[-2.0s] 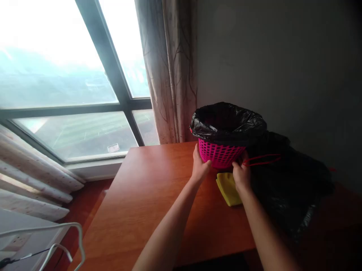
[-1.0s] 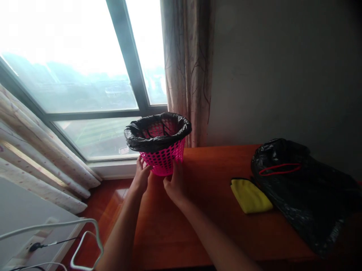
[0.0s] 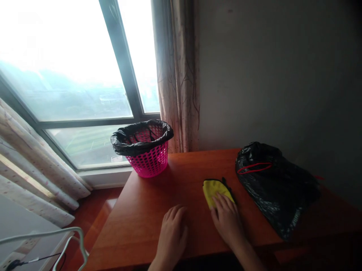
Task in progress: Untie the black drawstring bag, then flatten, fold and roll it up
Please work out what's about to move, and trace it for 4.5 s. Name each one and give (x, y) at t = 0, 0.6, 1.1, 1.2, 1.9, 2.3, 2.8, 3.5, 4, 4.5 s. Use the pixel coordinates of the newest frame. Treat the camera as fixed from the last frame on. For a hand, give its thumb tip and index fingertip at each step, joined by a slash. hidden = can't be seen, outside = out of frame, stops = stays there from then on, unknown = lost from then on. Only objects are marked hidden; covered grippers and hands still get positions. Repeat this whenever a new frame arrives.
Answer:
yellow folded cloth: (217, 194) (176, 208) (125, 196) (125, 195) (129, 193) stops
black bag with red drawstring: (276, 186) (276, 186) (276, 186) (276, 186) (276, 186) (272, 184) (271, 185) (227, 183) (227, 186) (228, 188)
left hand: (180, 224)/(186, 209) (184, 207)/(184, 194) (129, 201)/(137, 189) (128, 199)/(134, 187) (143, 196)/(145, 190) (169, 210)/(175, 203) (173, 223)/(181, 214) (211, 218)/(222, 210) (216, 189)/(221, 186) (214, 173)/(218, 173)
right hand: (213, 209)/(211, 198) (211, 209)/(208, 195) (210, 209)/(205, 200) (209, 209)/(204, 201) (226, 201)/(221, 194) (294, 166)/(290, 160) (276, 159)/(278, 155) (219, 176)/(219, 166) (228, 183)/(228, 168) (229, 183)/(223, 178)

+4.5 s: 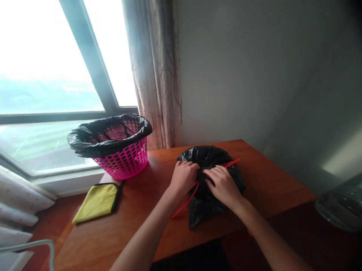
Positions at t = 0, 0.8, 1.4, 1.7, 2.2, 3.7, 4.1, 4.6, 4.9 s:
left hand: (194, 170)/(198, 170) (191, 167)/(193, 169) (206, 183)/(208, 182) (200, 186)/(202, 186) (198, 177)/(202, 179) (169, 180)/(171, 180) (166, 187)/(170, 177) (196, 192)/(196, 197) (203, 191)/(202, 190)
right hand: (209, 179)/(203, 174) (238, 193)/(229, 195) (213, 182)/(210, 179) (220, 181)/(214, 183) (236, 179)/(229, 179) (248, 175)/(248, 178) (240, 179)/(235, 168) (222, 177)/(219, 180) (228, 177)/(224, 180)

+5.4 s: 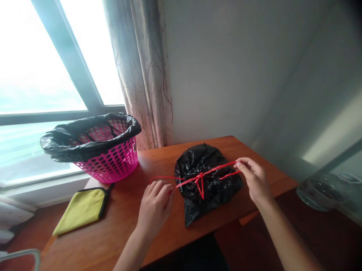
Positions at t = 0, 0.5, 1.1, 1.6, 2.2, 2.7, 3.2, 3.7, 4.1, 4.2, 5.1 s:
left hand: (172, 191)/(174, 191) (145, 194)/(148, 190) (172, 189)/(178, 185) (195, 194)/(195, 196) (193, 199)/(193, 202) (192, 196)/(197, 195) (192, 191)/(196, 189) (186, 177)/(184, 171) (163, 171)/(171, 158) (163, 171)/(172, 159) (171, 175)/(172, 154)
right hand: (237, 163)/(237, 162) (252, 166)/(254, 162) (232, 171)/(226, 168) (207, 175)/(202, 175) (211, 174)/(205, 172) (213, 168)/(208, 166) (209, 176)/(204, 183) (224, 165)/(218, 161) (235, 166)/(230, 155) (234, 166)/(230, 156) (235, 158)/(231, 161)

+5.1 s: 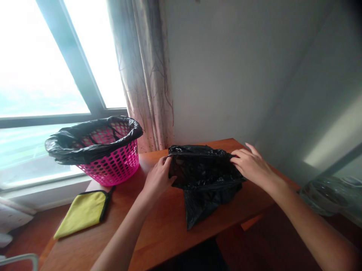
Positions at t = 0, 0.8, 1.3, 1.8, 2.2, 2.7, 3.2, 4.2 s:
black bag with red drawstring: (206, 181) (209, 181) (207, 180) (212, 181) (202, 180) (209, 181) (196, 180) (199, 181)
left hand: (173, 177)/(174, 157) (163, 176)/(168, 159) (153, 169)/(159, 160) (180, 166)/(182, 159) (219, 205)/(213, 177) (208, 215)/(210, 210) (199, 220)/(195, 203) (194, 191)/(193, 190)
right hand: (236, 161)/(232, 164) (244, 166)/(243, 152) (254, 169)/(246, 158) (244, 158)/(238, 152) (218, 166)/(209, 165) unknown

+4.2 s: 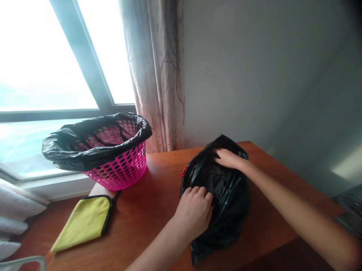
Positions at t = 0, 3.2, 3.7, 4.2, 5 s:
black bag with red drawstring: (218, 196) (209, 187) stops
left hand: (212, 207)/(209, 205) (108, 157)/(114, 151) (109, 157)/(114, 151) (111, 157)/(114, 150) (173, 205)/(177, 196)

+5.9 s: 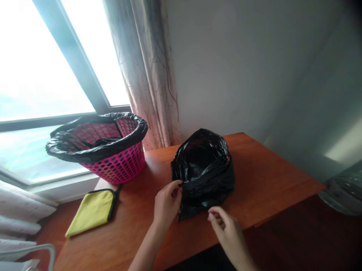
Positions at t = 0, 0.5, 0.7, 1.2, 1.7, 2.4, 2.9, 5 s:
black bag with red drawstring: (203, 173) (204, 173) (201, 167) (197, 162) (188, 163) (191, 167) (193, 167) (205, 193)
left hand: (181, 190)/(184, 183) (174, 176)/(171, 172) (171, 175)/(167, 173) (165, 175)/(162, 173) (147, 180)/(143, 177) (138, 191)/(135, 187) (140, 189)/(138, 186) (164, 141)/(165, 146)
right hand: (209, 215)/(207, 215) (197, 214)/(197, 210) (202, 214)/(197, 213) (203, 216)/(203, 220) (239, 193)/(240, 193) (258, 183)/(259, 184) (258, 183)/(259, 180) (226, 135)/(226, 135)

